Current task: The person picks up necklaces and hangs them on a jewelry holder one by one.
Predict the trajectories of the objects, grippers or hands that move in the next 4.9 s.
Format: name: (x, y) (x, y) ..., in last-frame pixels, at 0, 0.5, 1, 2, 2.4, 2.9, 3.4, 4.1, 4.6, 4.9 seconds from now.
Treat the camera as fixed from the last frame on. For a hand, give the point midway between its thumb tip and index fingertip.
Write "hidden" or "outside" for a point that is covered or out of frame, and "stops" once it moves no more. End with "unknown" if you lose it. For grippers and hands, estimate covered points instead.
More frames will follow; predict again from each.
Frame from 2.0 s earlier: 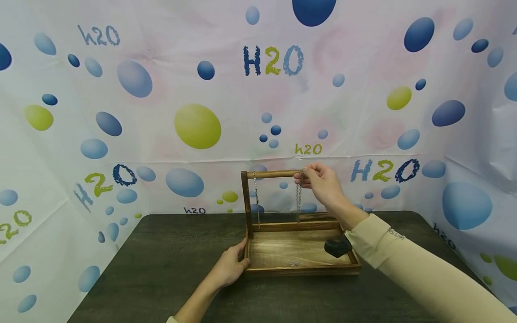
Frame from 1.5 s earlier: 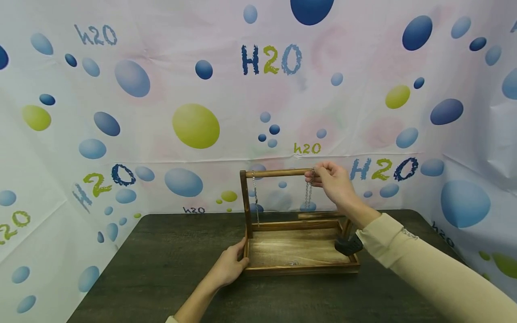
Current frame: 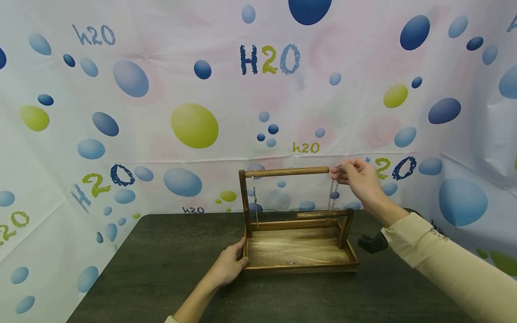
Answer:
thick silver chain necklace: (333, 191) (333, 190) (325, 190) (308, 193) (298, 196) (289, 195) (282, 198) (275, 200) (270, 202) (268, 203)
right hand: (342, 165) (340, 161) (332, 158) (311, 160) (302, 162) (291, 161) (282, 164) (272, 167) (267, 171) (266, 174)

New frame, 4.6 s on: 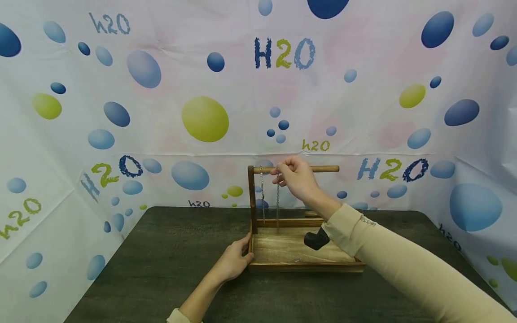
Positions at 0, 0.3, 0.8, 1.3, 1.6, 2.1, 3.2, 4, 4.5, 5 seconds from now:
right hand: (277, 167) (276, 169) (277, 174) (277, 177) (278, 178) (270, 197) (253, 257) (255, 262) (260, 259) (270, 259)

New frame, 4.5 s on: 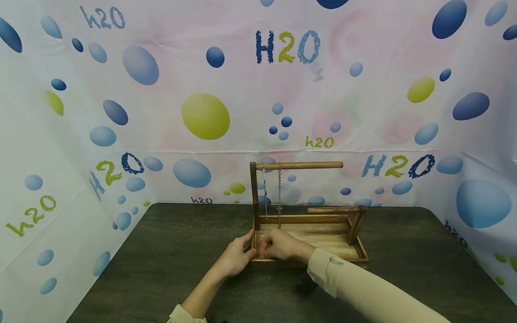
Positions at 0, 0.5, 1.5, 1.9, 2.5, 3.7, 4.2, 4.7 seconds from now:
thin necklace with curved white pendant: hidden hidden (262, 257) (263, 255) (259, 241) (258, 208) (257, 196) (258, 181)
right hand: (263, 257) (272, 257) (272, 259) (269, 258) (262, 247) (259, 211) (258, 197) (258, 182)

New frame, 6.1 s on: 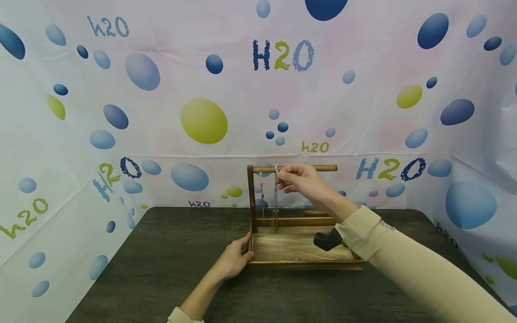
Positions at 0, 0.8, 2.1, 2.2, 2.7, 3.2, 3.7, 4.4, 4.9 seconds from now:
thin necklace with curved white pendant: (277, 181) (300, 186) (326, 184) (330, 184) (336, 183) (337, 184) (332, 183) (326, 184) (323, 185)
right hand: (278, 176) (302, 177) (328, 171) (331, 171) (338, 169) (339, 167) (335, 165) (325, 167) (320, 167)

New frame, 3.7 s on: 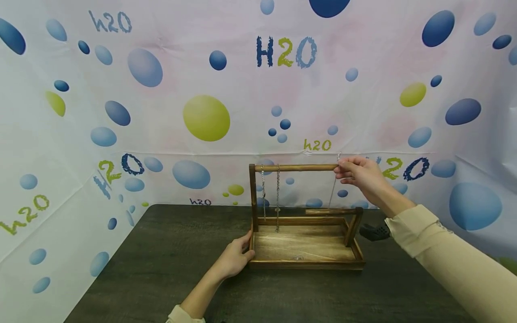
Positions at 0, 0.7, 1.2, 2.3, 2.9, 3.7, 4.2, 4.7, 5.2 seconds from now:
thin necklace with curved white pendant: (334, 181) (328, 182) (326, 183) (309, 184) (300, 186) (296, 188) stops
right hand: (337, 163) (327, 165) (323, 165) (304, 169) (296, 171) (292, 175) (293, 179) (293, 182) (294, 184)

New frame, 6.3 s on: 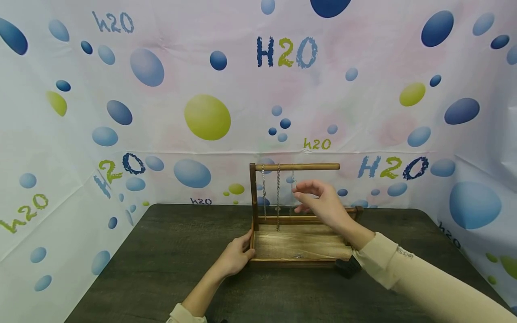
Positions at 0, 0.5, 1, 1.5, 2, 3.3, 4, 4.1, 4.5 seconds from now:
necklace with small dark silver pendant: (298, 257) (298, 257) (298, 257) (298, 257) (298, 257) (295, 256) (293, 255) (292, 253) (287, 244)
right hand: (294, 193) (293, 222) (299, 244) (299, 254) (297, 256) (296, 257) (296, 255) (294, 253) (290, 244)

